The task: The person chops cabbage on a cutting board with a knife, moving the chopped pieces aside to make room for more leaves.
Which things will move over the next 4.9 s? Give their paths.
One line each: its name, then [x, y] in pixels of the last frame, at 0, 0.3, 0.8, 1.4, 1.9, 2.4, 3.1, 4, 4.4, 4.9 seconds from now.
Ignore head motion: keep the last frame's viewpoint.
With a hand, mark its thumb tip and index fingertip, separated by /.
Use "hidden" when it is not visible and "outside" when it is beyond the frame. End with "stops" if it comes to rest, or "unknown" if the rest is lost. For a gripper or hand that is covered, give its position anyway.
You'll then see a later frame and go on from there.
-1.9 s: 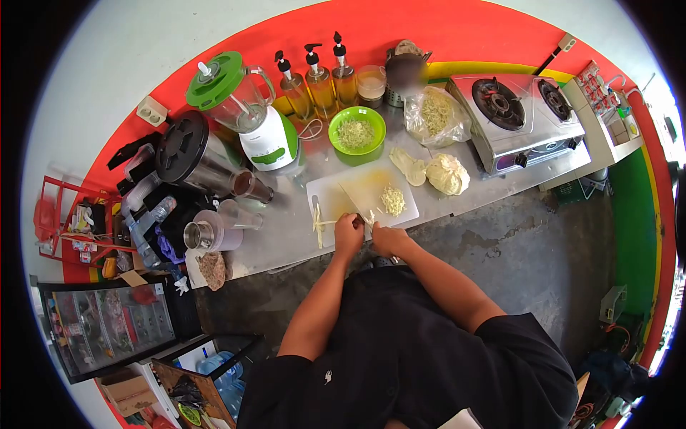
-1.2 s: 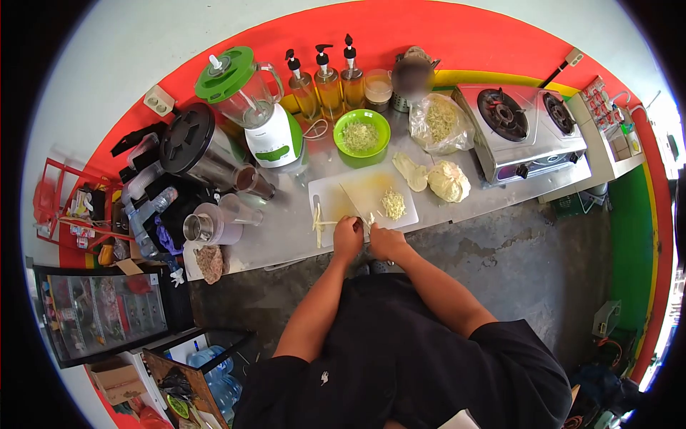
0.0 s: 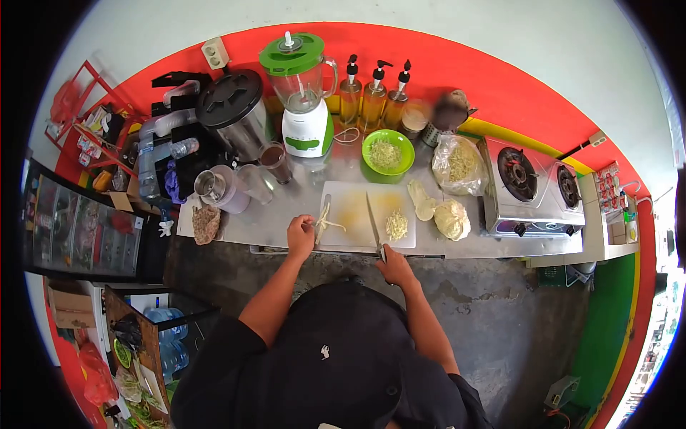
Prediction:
kitchen knife: [374, 226] [377, 227] [388, 225] [374, 222] [376, 222] [375, 221] [372, 217] [366, 220] stops
thin cabbage strip: [333, 224] [333, 224] [343, 220] [365, 232] stops
left hand: [309, 221]/[311, 214] [317, 230]/[319, 219] [337, 220]/[336, 217] [362, 228]/[360, 226] [362, 231]/[361, 228] [362, 230]/[360, 226] [363, 231]/[352, 232] [363, 231]/[346, 231] stops
right hand: [378, 260]/[385, 246] [381, 258]/[387, 247] [387, 255]/[396, 245] [374, 253]/[384, 248] [374, 254]/[383, 249] [378, 249]/[384, 245] [375, 246]/[382, 242] [370, 249]/[378, 242] [370, 243]/[377, 235] [368, 244]/[375, 237]

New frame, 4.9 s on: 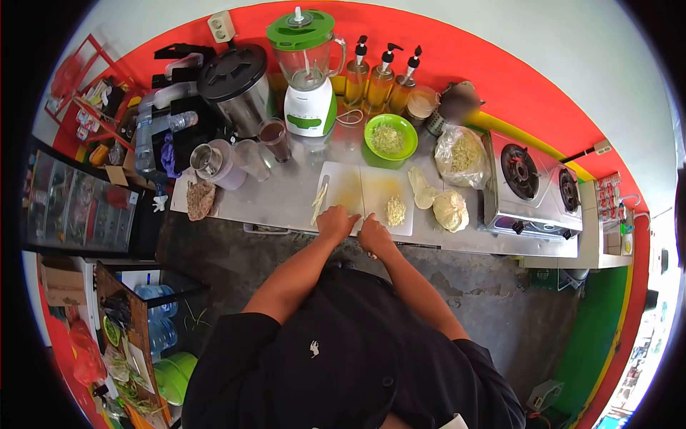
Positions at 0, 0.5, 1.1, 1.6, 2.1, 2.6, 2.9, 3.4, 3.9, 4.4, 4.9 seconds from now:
thin cabbage strip: [361, 218] [361, 217] [357, 217] [358, 217] [356, 216] [356, 217] [355, 217] [355, 216] [350, 217] stops
right hand: [364, 228]/[372, 222] [364, 235]/[371, 230] [361, 235]/[370, 229] [362, 232]/[372, 222] [358, 234]/[368, 229] [360, 229]/[370, 222] [357, 233]/[367, 225] [355, 238]/[364, 231] [352, 239]/[362, 233] [351, 235]/[362, 226] [349, 236]/[358, 228]

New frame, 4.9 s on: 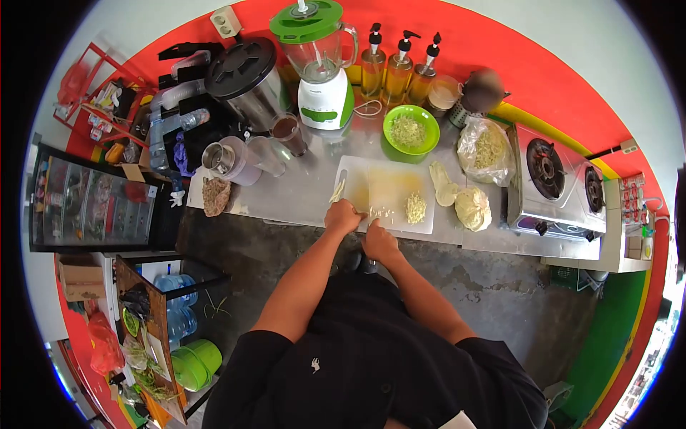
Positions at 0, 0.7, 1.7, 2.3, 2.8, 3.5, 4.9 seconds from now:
kitchen knife: [369, 197] [369, 201] [366, 198] [408, 203] [384, 202] [382, 201] [382, 194]
thin cabbage strip: [364, 214] [363, 214] [359, 213] [380, 215] [378, 215] [376, 215] [376, 207]
left hand: [366, 214]/[354, 213] [360, 211]/[351, 216] [361, 208]/[357, 217] [379, 214]/[370, 220] [370, 224]/[375, 210] [361, 224]/[371, 209] [361, 225]/[371, 202]
right hand: [366, 234]/[376, 225] [362, 238]/[376, 229] [362, 231]/[376, 224] [397, 234]/[408, 230] [379, 236]/[389, 230] [371, 238]/[385, 232] [372, 227]/[384, 225]

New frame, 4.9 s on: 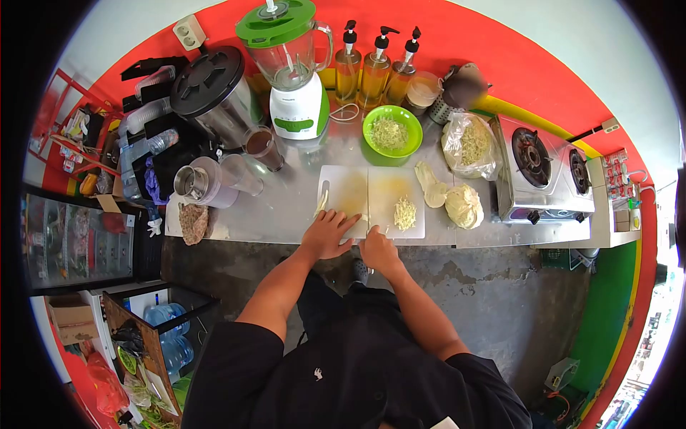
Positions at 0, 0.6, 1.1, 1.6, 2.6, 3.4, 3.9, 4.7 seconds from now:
kitchen knife: [369, 203] [368, 202] [367, 206] [394, 211] [377, 214] [374, 211] stops
thin cabbage strip: [364, 218] [363, 218] [364, 217] [378, 222] [371, 220] [373, 223] [373, 223] hidden
left hand: [350, 238]/[359, 213] [350, 238]/[359, 213] [353, 238]/[361, 214] [375, 240]/[377, 220] [371, 222]/[371, 217] [371, 222]/[369, 221] [372, 224]/[370, 223] [366, 220]/[364, 220]
right hand: [362, 238]/[374, 234] [362, 235]/[374, 231] [361, 237]/[372, 234] [390, 243]/[399, 240] [385, 251]/[390, 243] [382, 246]/[389, 236] [382, 245]/[388, 238] [373, 244]/[382, 238]

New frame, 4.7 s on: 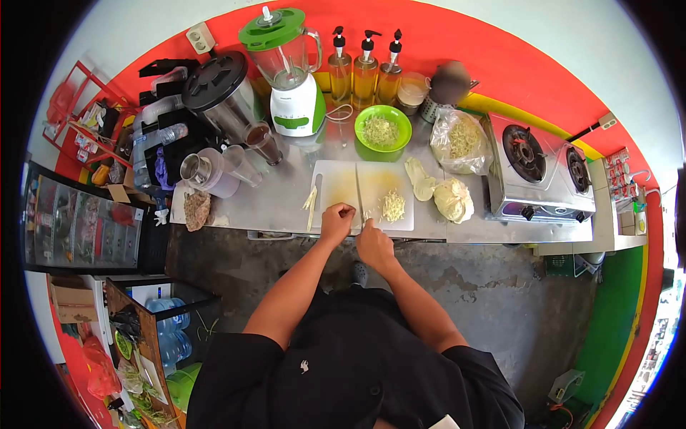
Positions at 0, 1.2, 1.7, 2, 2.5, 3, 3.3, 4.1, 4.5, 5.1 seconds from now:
kitchen knife: [360, 198] [366, 207] [384, 205] [379, 205] [377, 202] [375, 205] [375, 204] [375, 203] [373, 202] [370, 194]
leafy cabbage strips: [310, 201] [312, 197] [355, 202] [367, 217] [370, 214] [355, 213] [364, 215] [367, 213] [369, 210] [367, 207]
left hand: [354, 210]/[354, 211] [310, 203]/[305, 199] [349, 204]/[346, 200] [362, 218]/[362, 213] [363, 213]/[363, 209] [343, 213]/[344, 208] [357, 216]/[361, 211] [360, 214]/[363, 213] [358, 213]/[364, 211] [356, 213]/[363, 208]
right hand: [361, 232]/[370, 228] [374, 243]/[384, 235] [386, 239]/[395, 233] [381, 238]/[391, 231] [379, 237]/[388, 231] [377, 238]/[387, 232] [378, 238]/[386, 232] [381, 237]/[387, 234] [379, 234]/[386, 229] [374, 226]/[381, 219]

